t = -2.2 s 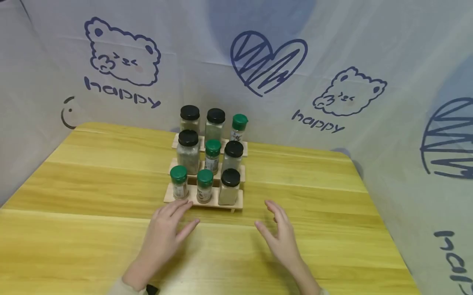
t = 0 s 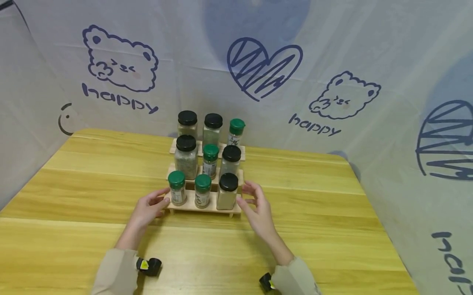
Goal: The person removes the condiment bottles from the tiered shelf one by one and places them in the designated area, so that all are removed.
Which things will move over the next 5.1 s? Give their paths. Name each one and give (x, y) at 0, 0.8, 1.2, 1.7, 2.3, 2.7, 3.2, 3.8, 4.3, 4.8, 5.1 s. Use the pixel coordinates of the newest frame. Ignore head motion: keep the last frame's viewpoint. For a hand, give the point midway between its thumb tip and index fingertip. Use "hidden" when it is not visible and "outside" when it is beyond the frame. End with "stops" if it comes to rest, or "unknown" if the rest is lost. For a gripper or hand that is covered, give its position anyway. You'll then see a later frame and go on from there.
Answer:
small black-lidded spice jar with beige powder: (228, 192) (228, 192) (227, 192) (231, 194) (249, 193) (257, 188) (258, 182) (255, 173) (253, 170) stops
right hand: (239, 187) (229, 182) (227, 185) (232, 185) (251, 183) (260, 179) (259, 173) (255, 165) (252, 161) stops

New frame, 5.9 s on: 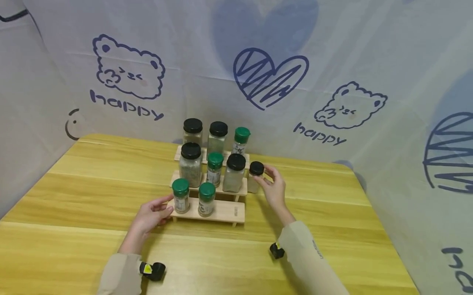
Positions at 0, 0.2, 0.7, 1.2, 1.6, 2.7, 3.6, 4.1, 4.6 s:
right hand: (257, 170) (259, 171) (261, 176) (261, 185) (260, 190) (241, 198) (219, 192) (209, 189) (208, 190)

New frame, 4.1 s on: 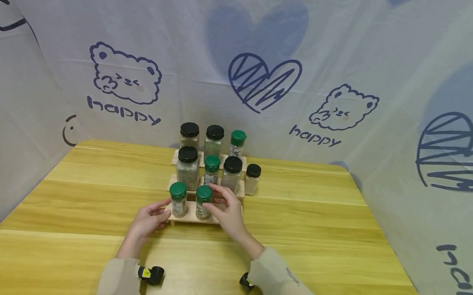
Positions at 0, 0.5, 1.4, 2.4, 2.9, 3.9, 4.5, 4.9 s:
green-capped spice bottle: (204, 202) (204, 203) (223, 207) (255, 202) (262, 198) (266, 187) (265, 184) (264, 183)
right hand: (206, 191) (205, 193) (225, 196) (256, 191) (263, 186) (266, 178) (264, 175) (263, 175)

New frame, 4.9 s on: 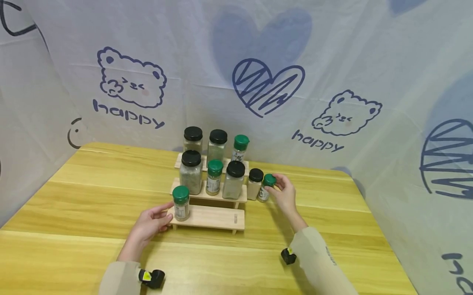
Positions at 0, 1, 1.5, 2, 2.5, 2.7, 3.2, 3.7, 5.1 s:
right hand: (266, 179) (269, 185) (269, 191) (263, 196) (250, 202) (244, 203) (230, 203) (216, 203) (184, 195)

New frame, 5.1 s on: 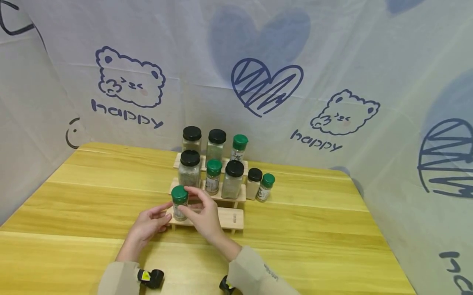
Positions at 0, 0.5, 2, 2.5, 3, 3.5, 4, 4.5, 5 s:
green-capped spice bottle: (180, 202) (182, 203) (201, 208) (213, 209) (223, 212) (234, 211) (251, 207) (262, 205) (268, 203)
right hand: (183, 194) (184, 196) (201, 197) (213, 199) (223, 201) (235, 199) (252, 196) (262, 193) (268, 191)

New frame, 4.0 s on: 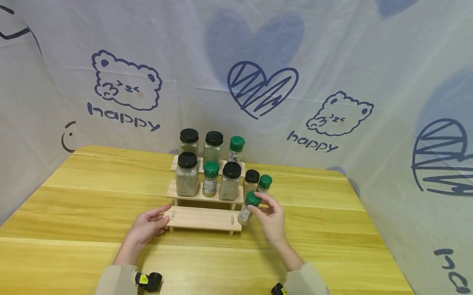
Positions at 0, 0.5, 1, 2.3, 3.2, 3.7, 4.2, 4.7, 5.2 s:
green-capped spice bottle: (248, 208) (259, 206) (265, 204) (274, 192) stops
right hand: (249, 197) (260, 195) (265, 193) (273, 183) (274, 182) (276, 184) (278, 188) (275, 192) (267, 192)

